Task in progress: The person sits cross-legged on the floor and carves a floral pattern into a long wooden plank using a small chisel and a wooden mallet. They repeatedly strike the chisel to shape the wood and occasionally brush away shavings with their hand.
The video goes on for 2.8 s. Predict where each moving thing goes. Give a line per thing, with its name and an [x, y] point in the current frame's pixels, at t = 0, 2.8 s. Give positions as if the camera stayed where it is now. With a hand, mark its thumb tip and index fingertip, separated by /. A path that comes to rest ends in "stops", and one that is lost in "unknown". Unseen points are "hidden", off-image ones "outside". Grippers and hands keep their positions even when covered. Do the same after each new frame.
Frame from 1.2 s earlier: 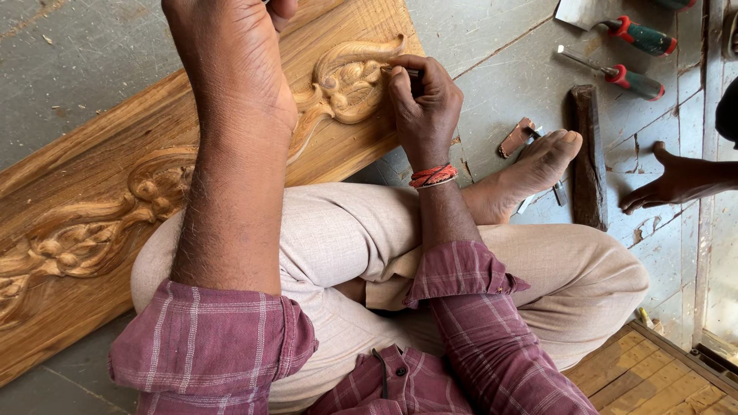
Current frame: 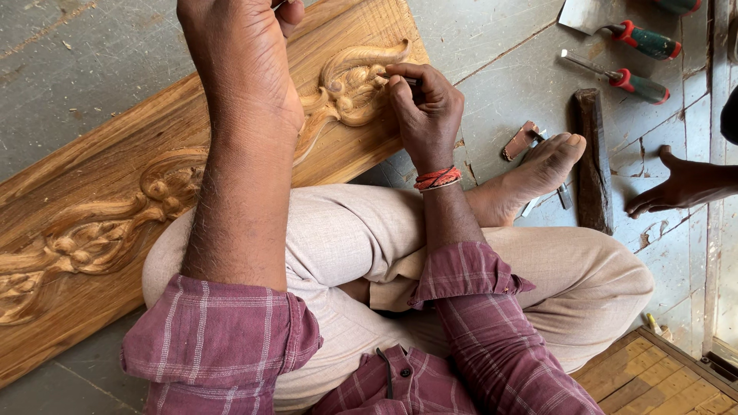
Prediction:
left hand: outside outside/[250, 10]

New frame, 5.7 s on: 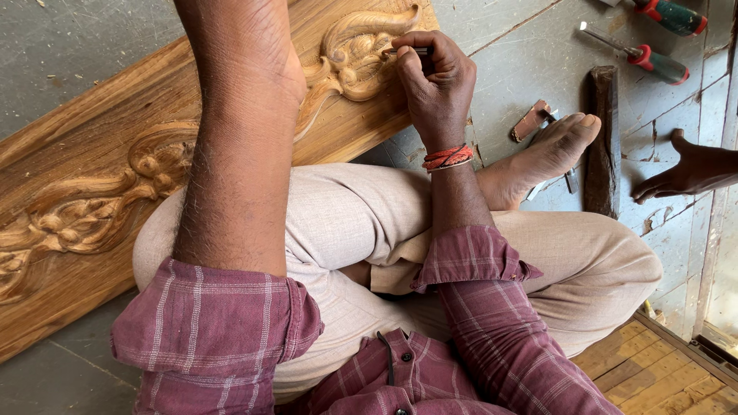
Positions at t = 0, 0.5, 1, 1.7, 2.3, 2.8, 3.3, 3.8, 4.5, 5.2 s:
dark wooden mallet stick: [603, 141] [603, 141] [603, 141] [603, 141] [603, 141] [603, 141] [603, 141] [603, 141] [566, 139] [589, 106]
long thin metal chisel: hidden hidden hidden hidden hidden hidden [579, 174] [435, 354] [386, 3] outside
short metal carving tool: [407, 51] [411, 47] [430, 39] [459, 57] [483, 73] stops
small reddish sandpaper piece: hidden hidden hidden [322, 88] [303, 101] [312, 131] [318, 124] stops
right hand: [406, 48]/[399, 47] [410, 44]/[403, 43] [434, 36]/[428, 27] [689, 259]/[703, 225] [560, 199]/[556, 189] [551, 107]/[555, 87] [586, 141]/[590, 133] [467, 379]/[443, 382] [547, 148]/[578, 144] [618, 101]/[573, 89]

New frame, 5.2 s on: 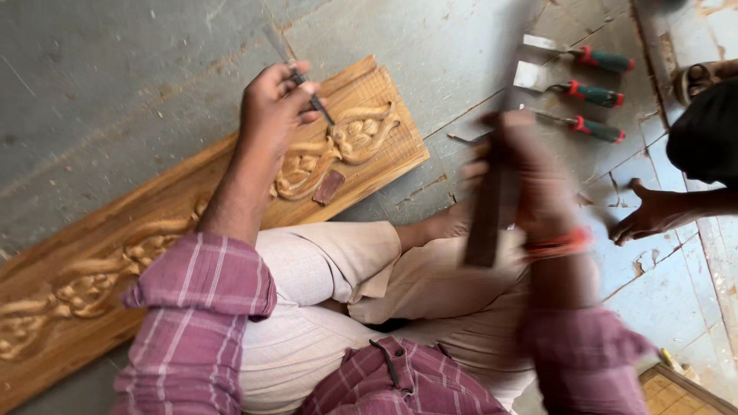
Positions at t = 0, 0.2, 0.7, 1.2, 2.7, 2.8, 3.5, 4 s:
dark wooden mallet stick: [503, 144] [445, 173] [484, 114] [489, 137] [452, 149] [452, 149] [428, 142] [447, 144]
long thin metal chisel: [300, 78] [279, 90] [349, 110] [366, 123] [380, 127] [381, 130] [378, 131] [375, 127]
left hand: [308, 88]/[305, 69] [292, 95]/[288, 79] [351, 120]/[353, 106] [364, 135]/[373, 126] [379, 136]/[387, 131] stops
right hand: [519, 136]/[496, 136] [455, 126]/[430, 144] [453, 155]/[456, 134] [457, 164]/[482, 141] [427, 174]/[463, 132] [427, 174]/[463, 133] [416, 177]/[455, 130] [423, 175]/[451, 135]

